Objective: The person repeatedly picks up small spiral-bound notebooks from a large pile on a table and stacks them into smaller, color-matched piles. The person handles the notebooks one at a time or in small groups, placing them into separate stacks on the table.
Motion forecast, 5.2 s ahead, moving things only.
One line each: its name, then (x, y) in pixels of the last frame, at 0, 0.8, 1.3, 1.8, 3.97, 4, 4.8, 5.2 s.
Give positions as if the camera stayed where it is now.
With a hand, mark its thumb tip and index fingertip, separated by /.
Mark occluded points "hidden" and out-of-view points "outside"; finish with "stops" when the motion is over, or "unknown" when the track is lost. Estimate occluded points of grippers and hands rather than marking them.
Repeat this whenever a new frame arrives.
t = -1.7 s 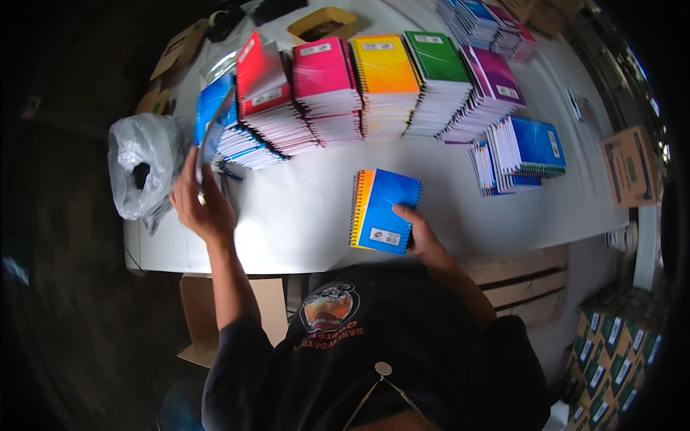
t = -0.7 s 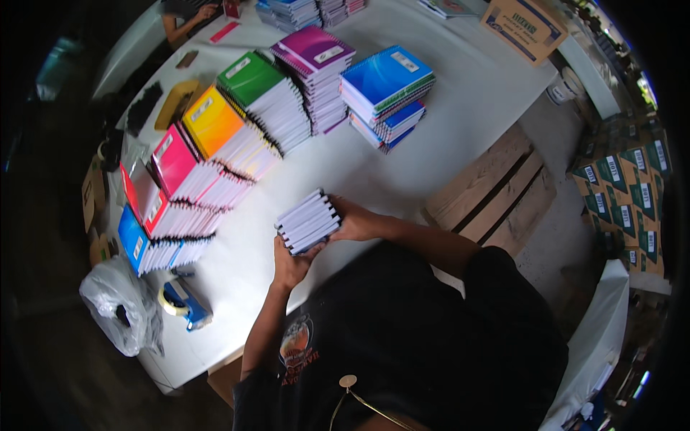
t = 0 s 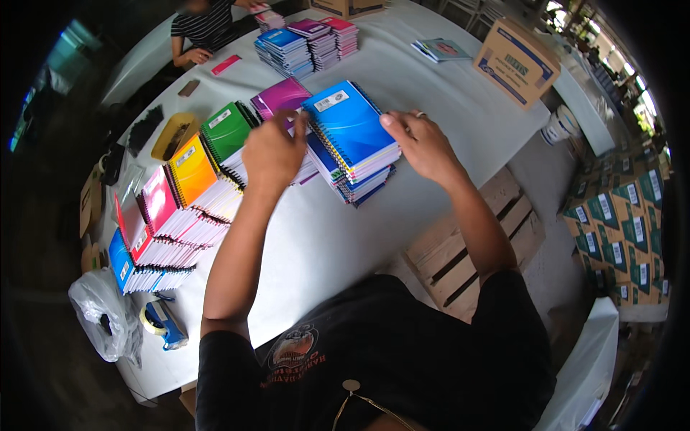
bundle of spiral notebooks: (282, 98) (236, 110) (306, 225) (300, 235) (294, 238) (296, 238) (289, 238) (294, 243)
left hand: (310, 116)/(286, 108) (254, 164)/(251, 131) (233, 159)/(229, 140) (208, 196)/(198, 176) (245, 267)/(213, 263) (226, 264)/(195, 260) (219, 255)/(205, 261) (201, 239)/(191, 229)
right hand: (385, 116)/(393, 117) (339, 185)/(279, 198) (307, 211)/(287, 220) (299, 210)/(279, 226) (307, 222)/(290, 225) (306, 225)/(291, 226) (299, 231)/(289, 225) (311, 214)/(290, 222)

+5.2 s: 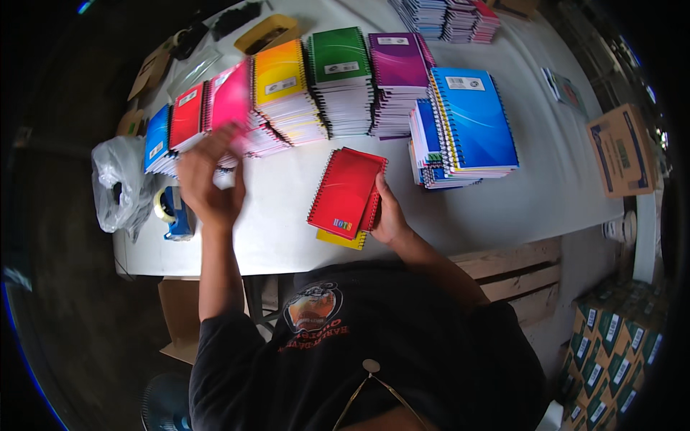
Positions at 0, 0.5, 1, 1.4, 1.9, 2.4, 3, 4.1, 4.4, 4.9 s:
bundle of spiral notebooks: (348, 196) (351, 200) (337, 198) (345, 215) (344, 209) (343, 198) (333, 202) (293, 223) (300, 222) (319, 194)
left hand: (255, 152)/(248, 137) (280, 101)/(274, 76) (326, 225)/(292, 181) (345, 230)/(333, 197) (352, 227)/(347, 207) (348, 87)/(351, 57) (222, 172)/(204, 147) (288, 245)/(283, 201) (302, 244)/(294, 201) (306, 230)/(316, 183)
right hand: (380, 177)/(353, 172) (376, 178)/(351, 177) (341, 214)/(346, 174) (343, 242)/(352, 193) (345, 228)/(354, 192) (355, 193)/(341, 184) (344, 199)/(330, 189) (286, 250)/(304, 194) (289, 245)/(312, 202) (310, 231)/(350, 181)

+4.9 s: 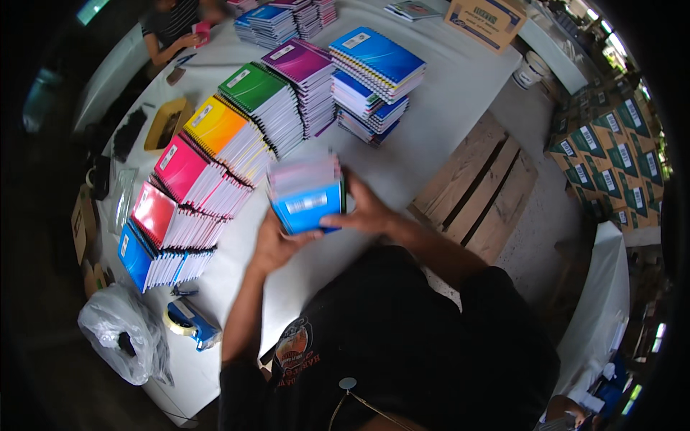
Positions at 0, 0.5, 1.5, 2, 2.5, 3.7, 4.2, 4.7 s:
bundle of spiral notebooks: (307, 196) (369, 35) (376, 31) stops
bundle of spiral notebooks: (296, 59) (296, 59) (294, 58) (219, 57) (330, 183) (317, 188) (307, 202) (312, 223)
left hand: (317, 235)/(296, 195) (348, 26)/(325, 23) (315, 73)/(298, 53) (218, 97)/(210, 88) (270, 99)/(265, 79) (283, 199)/(279, 182) (205, 204)/(199, 193) (168, 239)/(158, 226)
right hand: (324, 225)/(324, 166) (414, 30)/(397, 42) (435, 76)/(465, 59) (382, 151)/(359, 144) (337, 173)/(319, 179) (327, 166)/(306, 173) (309, 165)/(283, 188) (307, 184)/(291, 204)

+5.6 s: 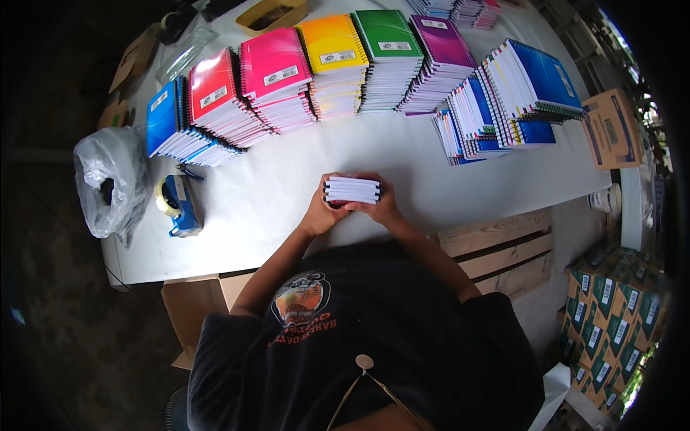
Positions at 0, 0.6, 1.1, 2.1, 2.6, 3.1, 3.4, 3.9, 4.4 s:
bundle of spiral notebooks: (353, 191) (356, 161) (359, 163) (374, 165) (389, 167) (395, 163) (382, 183) (382, 189) (383, 180)
green spiral notebook: (387, 34) (387, 34) (387, 34) (387, 34) (389, 29) (395, 167) (386, 197) (390, 200) (391, 183)
left hand: (353, 205)/(345, 179) (281, 91)/(279, 72) (169, 139)/(155, 122) (344, 86)/(352, 54) (400, 75)/(408, 45) (371, 191)/(322, 156) (371, 210)/(351, 163) (391, 210)/(365, 173) (386, 203)/(361, 176)
right hand: (345, 207)/(356, 178) (376, 154)/(357, 147) (369, 160)/(358, 152) (409, 148)/(375, 145) (404, 160)/(382, 152) (395, 181)/(393, 149) (386, 216)/(388, 154) (383, 216)/(389, 167) (393, 191)/(384, 161)

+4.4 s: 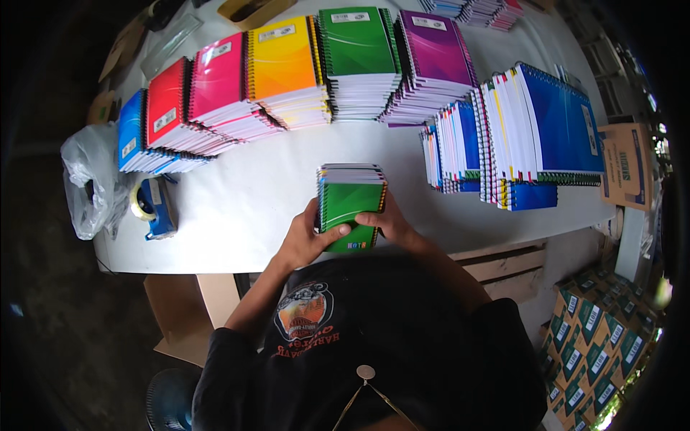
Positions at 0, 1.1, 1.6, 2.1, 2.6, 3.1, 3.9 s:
bundle of spiral notebooks: (350, 203) (363, 200) (361, 197) (351, 193) (360, 205) (357, 204) (424, 233)
green spiral notebook: (351, 215) (186, 92) stops
left hand: (349, 230)/(330, 195) (147, 160)/(129, 135) (132, 160)/(120, 144) (327, 215)/(298, 202) (316, 203)/(336, 193) (337, 231)/(334, 184) (413, 261)/(415, 240)
right hand: (357, 219)/(357, 179) (370, 195)/(367, 182) (367, 192)/(364, 178) (366, 190)/(367, 174) (374, 198)/(359, 178) (357, 239)/(375, 169) (423, 259)/(434, 230)

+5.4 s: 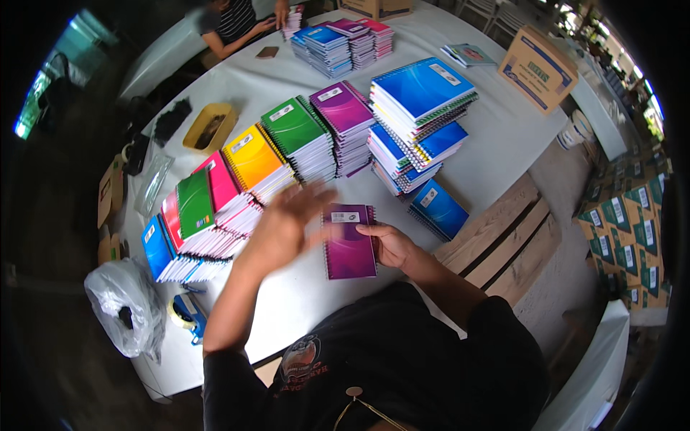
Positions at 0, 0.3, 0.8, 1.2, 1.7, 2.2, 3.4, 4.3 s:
green spiral notebook: (195, 203) (195, 203) (195, 203) (195, 203) (335, 268) (340, 252) (341, 236) hidden
bundle of spiral notebooks: (349, 241) (357, 231) (346, 257) (347, 235) (334, 275) (339, 252) (340, 268) (339, 253)
left hand: (330, 227)/(329, 195) (300, 143)/(295, 124) (269, 182)/(268, 158) (308, 253)/(303, 229) (274, 259)/(284, 246) (284, 262)/(281, 253) (300, 259)/(278, 243) (328, 281)/(324, 260)
right hand: (359, 219)/(339, 220) (366, 216)/(346, 219) (351, 245)/(335, 248) (355, 224)/(337, 222) (346, 234)/(320, 245) (364, 219)/(335, 224) (360, 240)/(338, 243) (352, 237)/(331, 240)

